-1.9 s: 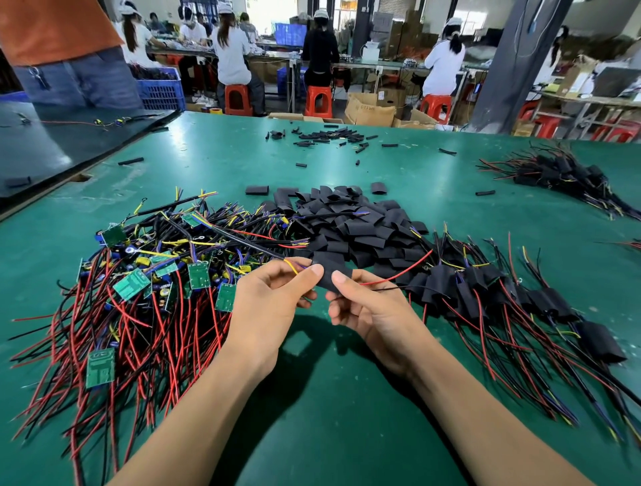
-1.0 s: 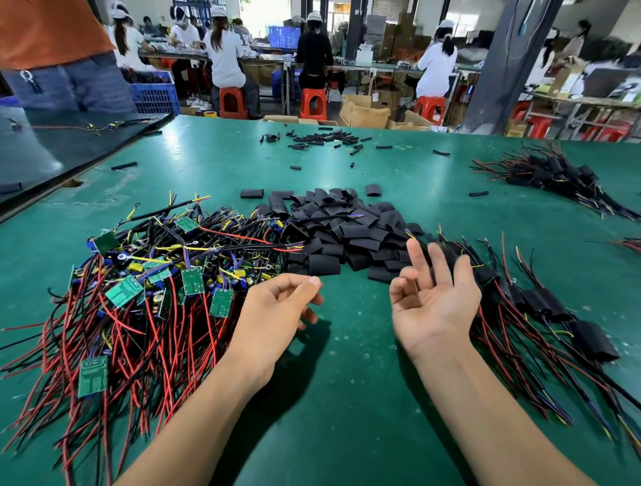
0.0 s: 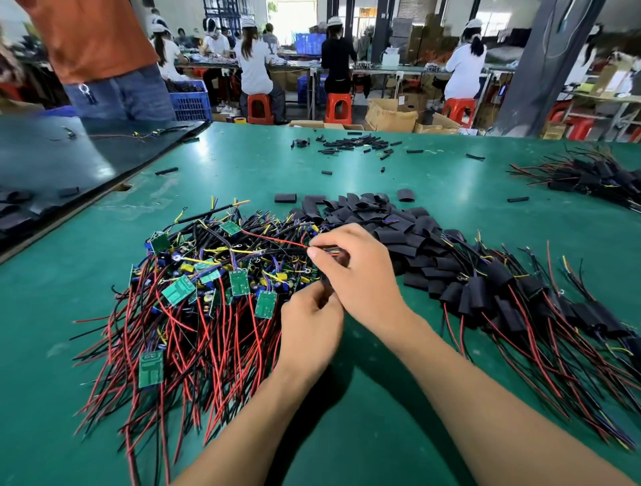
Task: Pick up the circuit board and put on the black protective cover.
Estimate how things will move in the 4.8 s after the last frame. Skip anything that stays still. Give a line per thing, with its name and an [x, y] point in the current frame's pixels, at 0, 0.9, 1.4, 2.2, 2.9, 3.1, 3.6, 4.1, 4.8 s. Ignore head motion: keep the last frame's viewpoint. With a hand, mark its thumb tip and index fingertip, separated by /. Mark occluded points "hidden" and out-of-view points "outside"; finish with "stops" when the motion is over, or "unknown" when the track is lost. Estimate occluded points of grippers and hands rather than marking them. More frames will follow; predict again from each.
green circuit board with wires: [230, 228] [310, 228] [346, 264] [393, 256] [354, 283] [375, 291] [395, 307] [390, 326] hidden
left hand: [336, 291]/[341, 307] [333, 280]/[345, 288] [351, 290]/[348, 275] [368, 271]/[382, 286] [362, 283]/[358, 280] [370, 307]/[392, 277] [386, 306]/[406, 286] [380, 297]/[395, 295] [348, 294]/[355, 295]
right hand: [312, 250]/[308, 245] [378, 254]/[370, 264] [370, 295]/[368, 331] [405, 269]/[398, 270] [386, 290]/[366, 281] [395, 274]/[378, 279] [403, 275]/[394, 284] [388, 275]/[383, 294] [398, 291]/[404, 275]

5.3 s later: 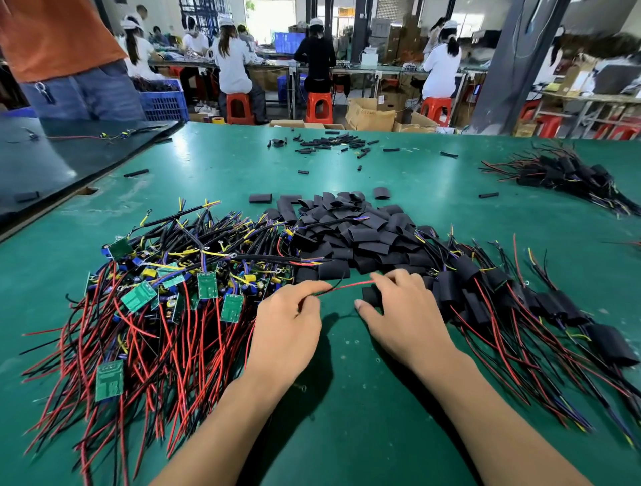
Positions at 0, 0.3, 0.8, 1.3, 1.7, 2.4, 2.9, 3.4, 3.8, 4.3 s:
black protective sleeve: [371, 295] [372, 298] [374, 283] [368, 279] [373, 275] [364, 287] [379, 272] [381, 265] [381, 266] [367, 288]
left hand: [312, 294]/[333, 286] [312, 292]/[326, 283] [300, 286]/[322, 275] [322, 292]/[333, 294] [322, 295]/[328, 295] [324, 292]/[331, 287] [324, 288]/[330, 283] [323, 284]/[329, 286] [325, 283]/[331, 286] [327, 292]/[333, 296]
right hand: [358, 298]/[368, 281] [350, 302]/[362, 288] [351, 292]/[361, 272] [345, 289]/[353, 265] [348, 284]/[357, 262] [344, 298]/[348, 274] [357, 277]/[364, 258] [360, 274]/[364, 252] [362, 275]/[363, 253] [350, 303]/[350, 283]

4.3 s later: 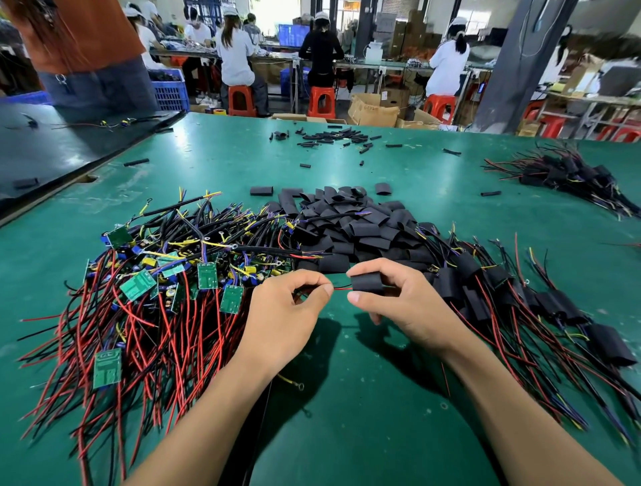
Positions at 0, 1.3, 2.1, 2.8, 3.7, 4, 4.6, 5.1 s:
black protective sleeve: [367, 283] [356, 272] [362, 273] [355, 272] [356, 268] [354, 269] stops
left hand: [326, 285]/[332, 290] [334, 284]/[335, 280] [338, 290]/[345, 285] [340, 286]/[340, 282] [340, 286]/[348, 278] [339, 285]/[347, 275] [333, 286]/[347, 284] [331, 285]/[342, 288]
right hand: [349, 297]/[350, 277] [349, 267]/[344, 285] [362, 255]/[348, 254] [354, 260]/[347, 260] [363, 259]/[348, 263] [363, 255]/[346, 263] [361, 249]/[338, 277] [353, 260]/[361, 269]

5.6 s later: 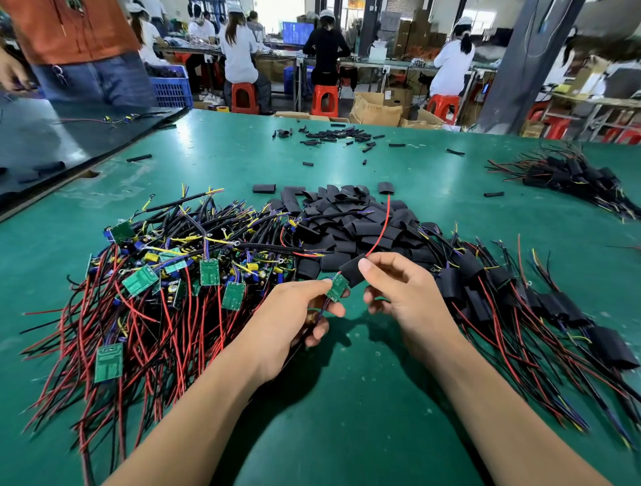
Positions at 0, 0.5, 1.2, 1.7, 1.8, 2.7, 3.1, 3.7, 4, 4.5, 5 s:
black protective sleeve: [354, 272] [357, 276] [354, 277] [352, 271] [354, 270] [350, 274] [340, 272] [340, 270] [343, 273] [339, 270] [350, 267]
left hand: [331, 281]/[349, 299] [331, 283]/[345, 303] [331, 281]/[333, 299] [333, 279]/[341, 293] [334, 281]/[341, 294] [340, 289]/[340, 289] [334, 291]/[328, 281] [329, 281]/[331, 266] [339, 289]/[332, 276] [337, 283]/[325, 284] [338, 292]/[335, 289]
right hand: [359, 264]/[362, 266] [362, 264]/[360, 272] [364, 262]/[364, 270] [364, 258]/[361, 264] [364, 258]/[358, 265] [355, 261]/[356, 263] [350, 268]/[343, 259] [353, 267]/[352, 268] [354, 267]/[353, 267] [344, 272]/[348, 266] [357, 265]/[360, 263]

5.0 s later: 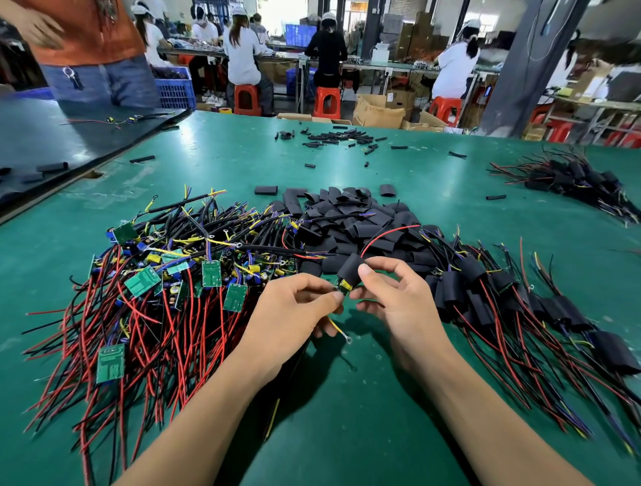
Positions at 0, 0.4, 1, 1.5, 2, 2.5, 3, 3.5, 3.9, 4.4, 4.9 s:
black protective sleeve: [352, 271] [356, 279] [355, 282] [348, 278] [346, 277] [348, 280] [342, 276] [341, 274] [346, 273] [338, 278] [357, 269]
left hand: [339, 296]/[336, 293] [337, 293]/[337, 293] [335, 297]/[337, 292] [332, 284]/[342, 284] [332, 281]/[340, 286] [337, 287]/[337, 290] [335, 282]/[334, 289] [335, 282]/[333, 288] [330, 286]/[336, 288] [327, 291]/[330, 293] [338, 295]/[344, 297]
right hand: [359, 268]/[362, 267] [365, 257]/[356, 273] [361, 265]/[353, 275] [355, 264]/[351, 277] [354, 270]/[342, 279] [348, 278]/[346, 282] [350, 273]/[343, 258] [348, 274]/[339, 256] [348, 275]/[341, 255] [340, 284]/[334, 258] [357, 270]/[382, 243]

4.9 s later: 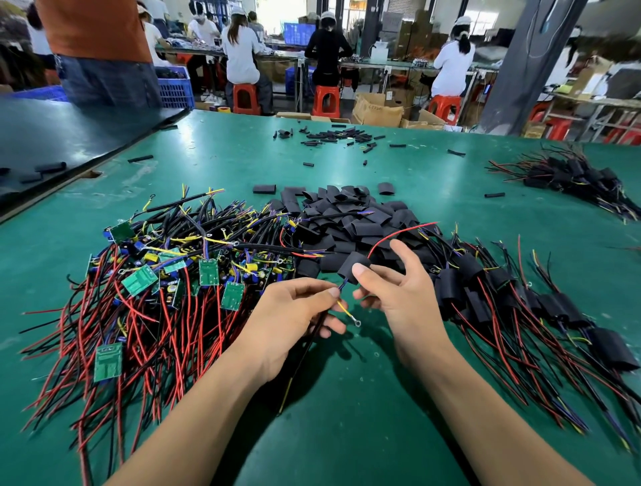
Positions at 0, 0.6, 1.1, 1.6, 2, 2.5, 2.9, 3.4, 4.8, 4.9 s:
green circuit board with wires: [354, 268] [365, 262] [458, 261] [475, 267] [480, 267] [488, 268] stops
black protective sleeve: [354, 267] [365, 262] [458, 261] [475, 267] [480, 267] [488, 268] stops
left hand: [335, 293]/[341, 295] [315, 260]/[337, 273] [297, 261]/[332, 279] [301, 264]/[331, 282] [302, 266]/[331, 283] [310, 272]/[332, 284] [332, 303]/[334, 314] [315, 292]/[321, 304] [345, 287]/[350, 315] [342, 282]/[341, 309]
right hand: [354, 268]/[379, 240] [371, 261]/[362, 258] [461, 251]/[451, 265] [493, 267]/[451, 257] [481, 250]/[445, 243] [479, 254]/[463, 243] [331, 277]/[325, 270] [281, 256]/[280, 254] [357, 283]/[361, 250] [355, 282]/[360, 254]

